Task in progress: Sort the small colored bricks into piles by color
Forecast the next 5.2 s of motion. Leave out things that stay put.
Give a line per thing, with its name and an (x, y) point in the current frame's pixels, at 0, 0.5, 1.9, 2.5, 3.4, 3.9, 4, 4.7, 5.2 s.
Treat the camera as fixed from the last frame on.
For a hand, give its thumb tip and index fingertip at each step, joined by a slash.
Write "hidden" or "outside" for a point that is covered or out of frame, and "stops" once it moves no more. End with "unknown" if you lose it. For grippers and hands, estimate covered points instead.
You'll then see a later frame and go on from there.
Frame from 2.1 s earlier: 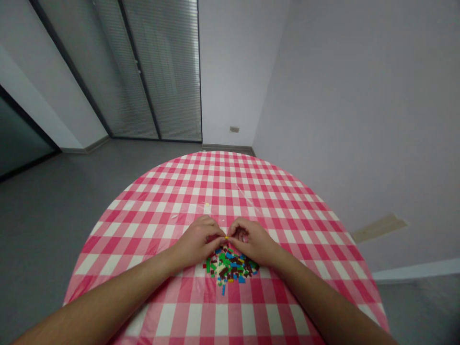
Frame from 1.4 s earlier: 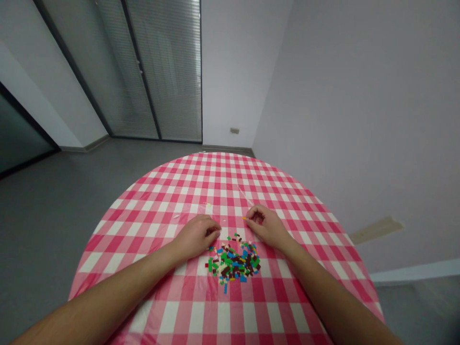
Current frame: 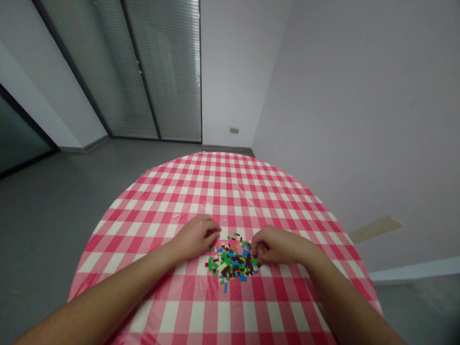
long green brick: hidden hidden (251, 241) (249, 243) (230, 207) (226, 204) stops
right hand: (265, 260)/(255, 259) (264, 256)/(259, 259) (256, 247)/(254, 245) (252, 246)/(251, 245) (234, 207)/(231, 203) (231, 205)/(227, 201) (231, 205)/(226, 201) (230, 205)/(226, 202) (240, 213)/(234, 211)

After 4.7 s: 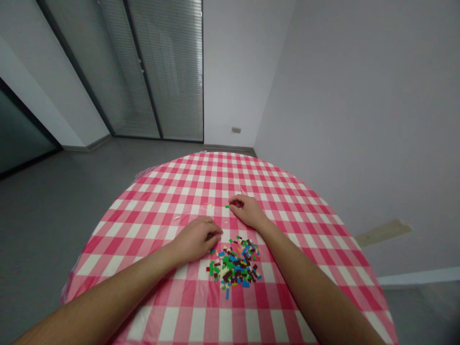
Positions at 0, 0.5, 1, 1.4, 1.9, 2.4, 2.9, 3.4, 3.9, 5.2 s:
long green brick: hidden hidden hidden hidden hidden hidden hidden hidden (220, 269) (234, 207)
left hand: (219, 236)/(223, 238) (220, 238)/(224, 238) (221, 242)/(227, 242) (221, 242)/(227, 243) (221, 242)/(227, 243) (221, 242)/(227, 242) (220, 241)/(227, 242) (220, 242)/(226, 243) (219, 244)/(226, 243) (210, 253)/(214, 262)
right hand: (232, 206)/(228, 203) (243, 216)/(237, 213) (244, 229)/(239, 230) (235, 238)/(232, 237) (231, 259)/(224, 256) (233, 261)/(225, 263) (227, 272)/(229, 273) (220, 273)/(221, 275) (221, 273)/(221, 278) (237, 226)/(231, 227)

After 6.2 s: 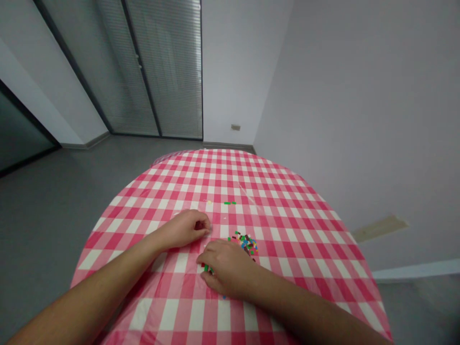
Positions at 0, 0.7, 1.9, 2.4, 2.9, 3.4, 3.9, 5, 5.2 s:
long green brick: (206, 269) (240, 202) hidden (237, 202) stops
small green brick: hidden hidden (221, 221) (239, 204) (238, 205) (238, 205) (238, 205) hidden hidden
green brick: hidden hidden hidden (211, 267) (212, 269) (214, 267) (222, 234) (236, 206) (235, 206)
left hand: (207, 231)/(208, 234) (205, 231)/(211, 232) (213, 222)/(218, 225) (218, 247)/(225, 247) (210, 268)/(219, 273) (216, 270)/(218, 277) (221, 235)/(215, 237) (221, 239)/(226, 243) (221, 240)/(226, 243)
right hand: (202, 274)/(200, 269) (248, 205)/(242, 202) (224, 219)/(230, 217) (242, 203)/(240, 207) (241, 217)/(236, 222) (242, 228)/(238, 231) (221, 233)/(225, 230) (242, 208)/(236, 209) (250, 234)/(247, 236)

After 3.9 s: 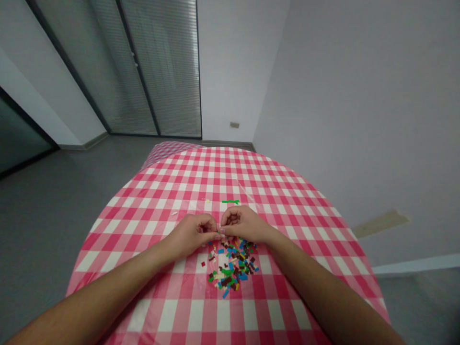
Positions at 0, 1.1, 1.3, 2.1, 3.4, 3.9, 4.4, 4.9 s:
green brick: (221, 233) (235, 204) stops
left hand: (220, 234)/(214, 236) (220, 238)/(225, 242) (220, 239)/(225, 242) (219, 238)/(225, 244) (216, 235)/(221, 239) (216, 235)/(220, 240) (207, 236)/(214, 242) (210, 252)/(217, 256)
right hand: (219, 233)/(224, 229) (241, 206)/(235, 207) (250, 232)/(246, 234) (239, 239)/(240, 242) (234, 230)/(231, 234) (239, 217)/(233, 219) (241, 205)/(236, 204) (230, 235)/(225, 240)

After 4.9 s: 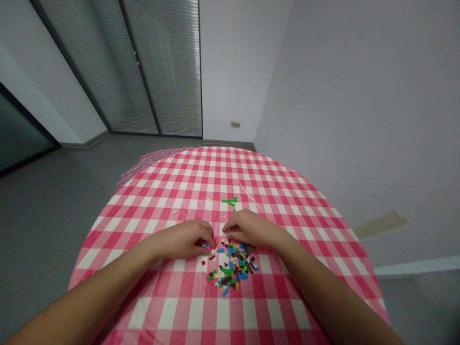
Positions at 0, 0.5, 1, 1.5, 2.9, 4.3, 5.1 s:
left hand: (210, 251)/(217, 255) (218, 254)/(223, 254) (224, 251)/(223, 251) (226, 255)/(230, 257) (212, 216)/(214, 219) (212, 218)/(216, 220) (222, 235)/(226, 238)
right hand: (231, 234)/(226, 239) (237, 209)/(232, 212) (241, 210)/(237, 213) (234, 207)/(231, 209) (237, 247)/(235, 252) (236, 205)/(235, 204) (237, 203)/(234, 206)

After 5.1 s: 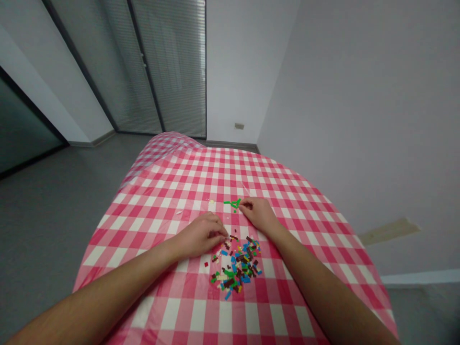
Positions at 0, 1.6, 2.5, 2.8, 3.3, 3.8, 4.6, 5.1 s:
small green brick: hidden hidden hidden hidden hidden hidden (230, 254) (226, 221)
left hand: (225, 236)/(230, 240) (230, 267)/(230, 278) unknown
right hand: (241, 206)/(237, 208) (244, 277)/(244, 283) (243, 267)/(244, 271) (251, 214)/(249, 216) (240, 213)/(238, 216) (243, 207)/(242, 204) (240, 213)/(236, 210) (229, 222)/(225, 220)

